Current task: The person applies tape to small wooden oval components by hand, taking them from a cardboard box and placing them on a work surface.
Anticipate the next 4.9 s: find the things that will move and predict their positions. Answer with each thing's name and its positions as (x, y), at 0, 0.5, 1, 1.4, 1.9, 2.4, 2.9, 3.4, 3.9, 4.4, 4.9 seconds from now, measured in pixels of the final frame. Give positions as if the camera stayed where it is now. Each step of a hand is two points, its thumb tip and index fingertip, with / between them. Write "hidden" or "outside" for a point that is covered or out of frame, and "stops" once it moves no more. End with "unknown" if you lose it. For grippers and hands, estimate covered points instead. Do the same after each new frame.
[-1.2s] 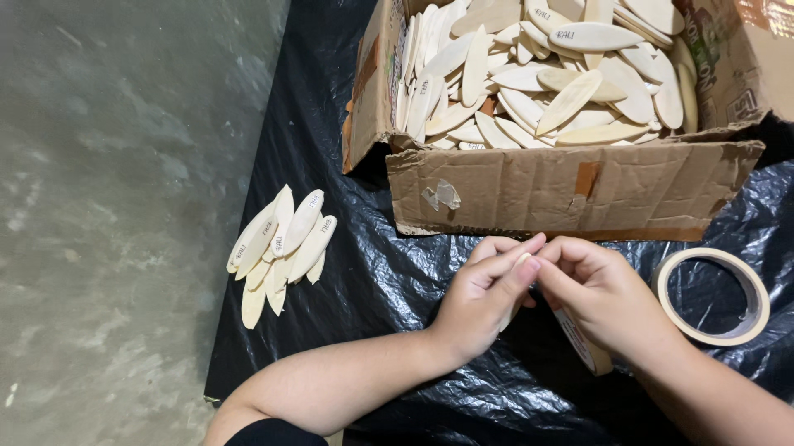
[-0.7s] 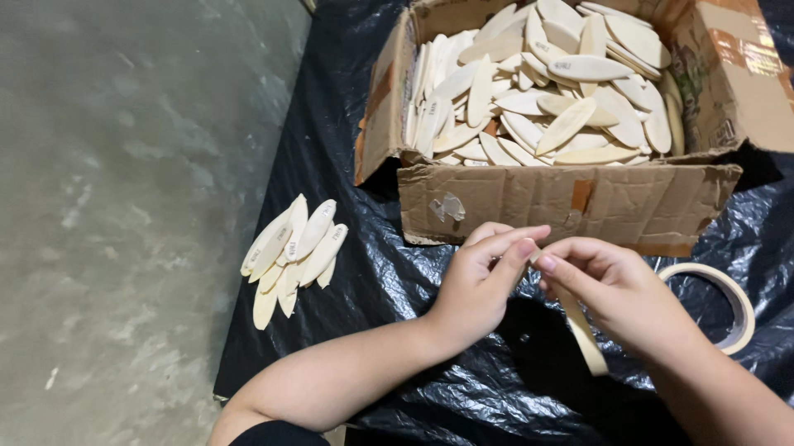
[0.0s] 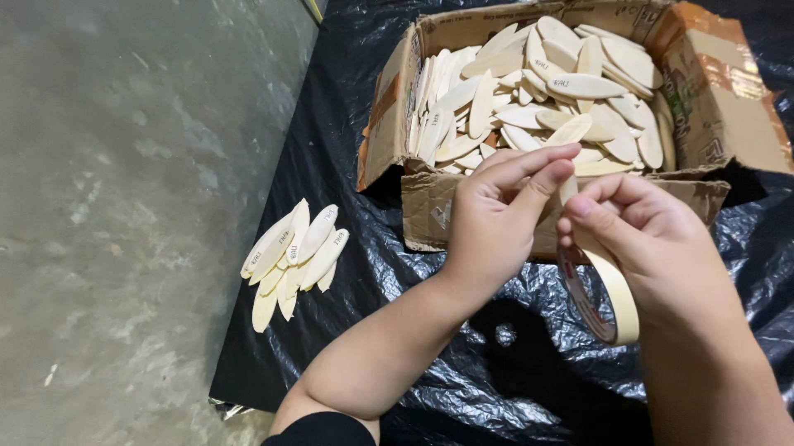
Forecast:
roll of beige masking tape: (598, 287) (582, 286) (588, 290) (602, 296) (623, 296) (539, 286) (576, 310) (575, 314) (566, 317) (520, 250) (577, 267)
flat oval wooden piece: hidden hidden hidden (555, 220) (557, 213) (547, 202) (550, 205) (550, 208) (548, 212) (504, 162) (516, 177)
left hand: (565, 168)/(569, 149) (564, 173)/(570, 162) (574, 181)/(576, 170) (571, 183)/(575, 169) (588, 207)/(585, 166) (562, 184)/(563, 164) (566, 188)/(572, 169) (570, 194)/(573, 173) (571, 214)/(575, 188) (520, 155)/(511, 129) (530, 168)/(524, 141)
right hand: (574, 205)/(576, 208) (566, 202)/(571, 214) (572, 205)/(575, 210) (568, 209)/(556, 208) (580, 213)/(561, 208) (555, 218)/(553, 218) (564, 219)/(556, 225) (563, 223)/(558, 230) (560, 224)/(557, 236) (557, 231)/(556, 203) (541, 230)/(543, 217)

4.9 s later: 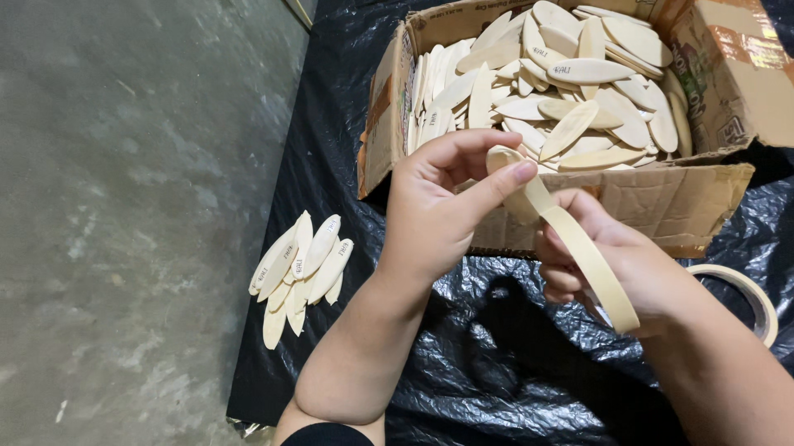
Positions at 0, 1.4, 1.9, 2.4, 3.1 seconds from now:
roll of beige masking tape: (591, 270) (616, 258) (624, 242) (618, 260) (618, 254)
flat oval wooden piece: (515, 183) (560, 217) (560, 203) (563, 215) (571, 201)
left hand: (530, 173)/(521, 144) (544, 214)/(567, 219) (542, 205)/(564, 214) (551, 228)/(574, 222) (552, 217)/(587, 217)
right hand: (549, 232)/(550, 218) (597, 218)/(569, 196) (607, 208)/(587, 208) (610, 222)/(584, 193) (616, 207)/(592, 182)

